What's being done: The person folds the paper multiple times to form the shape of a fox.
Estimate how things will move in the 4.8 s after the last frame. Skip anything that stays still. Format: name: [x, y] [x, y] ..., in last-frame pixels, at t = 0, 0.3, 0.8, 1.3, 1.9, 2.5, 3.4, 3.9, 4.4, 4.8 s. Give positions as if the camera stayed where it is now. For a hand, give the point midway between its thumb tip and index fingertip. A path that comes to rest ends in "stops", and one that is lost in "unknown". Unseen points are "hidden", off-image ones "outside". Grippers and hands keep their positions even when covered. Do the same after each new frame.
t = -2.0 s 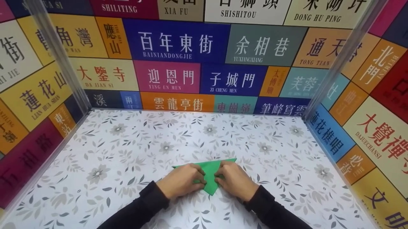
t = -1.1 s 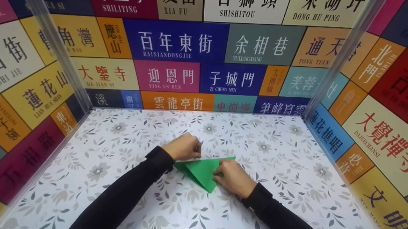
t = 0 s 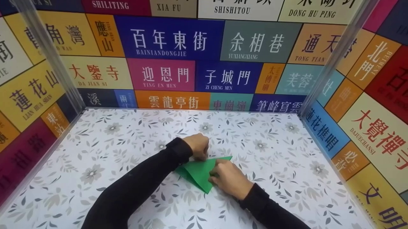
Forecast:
left hand: [206, 155] [205, 155] [204, 156] [202, 156] [198, 157] [193, 157] [182, 160] [174, 161] [169, 162] [168, 161]

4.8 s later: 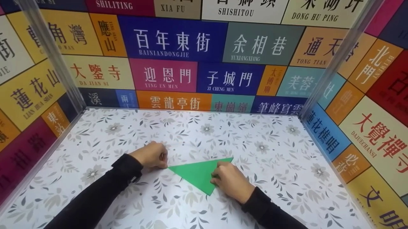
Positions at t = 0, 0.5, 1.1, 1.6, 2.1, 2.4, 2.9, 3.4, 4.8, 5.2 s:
green origami paper: [203, 174] [203, 174] [203, 174] [203, 174] [204, 174] [204, 174] [204, 174] [203, 170] [203, 157] [204, 157]
left hand: [170, 162] [170, 163] [178, 158] [197, 159] [202, 162] [202, 161] [203, 160] [203, 156] [204, 147] [206, 147]
right hand: [215, 175] [215, 175] [215, 176] [215, 176] [215, 176] [215, 176] [216, 175] [217, 170] [211, 146] [211, 148]

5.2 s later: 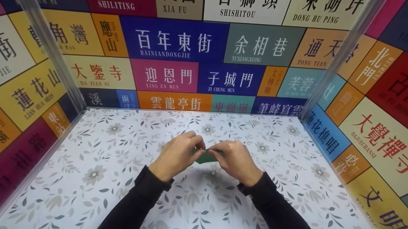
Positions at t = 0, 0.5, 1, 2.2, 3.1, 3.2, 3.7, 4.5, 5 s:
green origami paper: [206, 157] [206, 160] [204, 161] [201, 156] [192, 148] [192, 148] [188, 146] [192, 149] [197, 154]
left hand: [208, 148] [210, 148] [209, 148] [204, 145] [192, 137] [192, 137] [188, 136] [194, 140] [199, 144]
right hand: [213, 148] [214, 149] [213, 150] [217, 147] [230, 141] [230, 141] [234, 139] [235, 134] [222, 139]

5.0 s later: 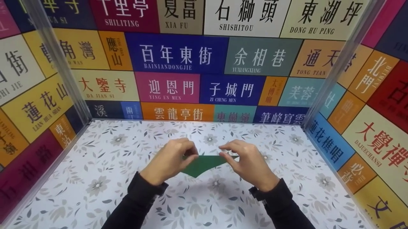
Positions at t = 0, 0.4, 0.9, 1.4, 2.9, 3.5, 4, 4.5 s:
green origami paper: [199, 163] [203, 166] [204, 167] [205, 167] [207, 170] [208, 166] [212, 159] [216, 155]
left hand: [201, 153] [205, 156] [207, 157] [207, 157] [213, 161] [209, 157] [199, 149] [189, 143]
right hand: [223, 148] [218, 154] [218, 157] [219, 158] [219, 159] [223, 157] [230, 152] [236, 148]

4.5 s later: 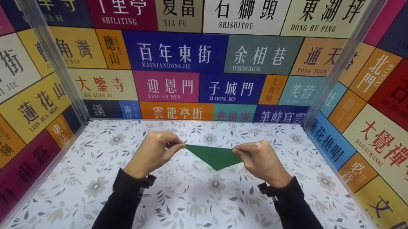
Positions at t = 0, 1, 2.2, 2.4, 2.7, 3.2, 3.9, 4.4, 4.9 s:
green origami paper: [216, 156] [217, 157] [214, 167] [212, 168] [209, 174] [209, 179] [206, 184] stops
left hand: [189, 143] [187, 138] [209, 156] [208, 156] [205, 158] [202, 164] [195, 168] [197, 169] [202, 178]
right hand: [236, 148] [238, 148] [228, 156] [227, 157] [226, 157] [229, 161] [230, 169] stops

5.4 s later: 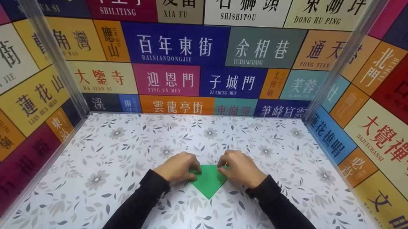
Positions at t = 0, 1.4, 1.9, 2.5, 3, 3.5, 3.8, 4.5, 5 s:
right hand: [223, 166] [214, 192] [214, 191] [214, 191] [214, 191] [214, 188] [213, 185] [213, 183] [212, 180]

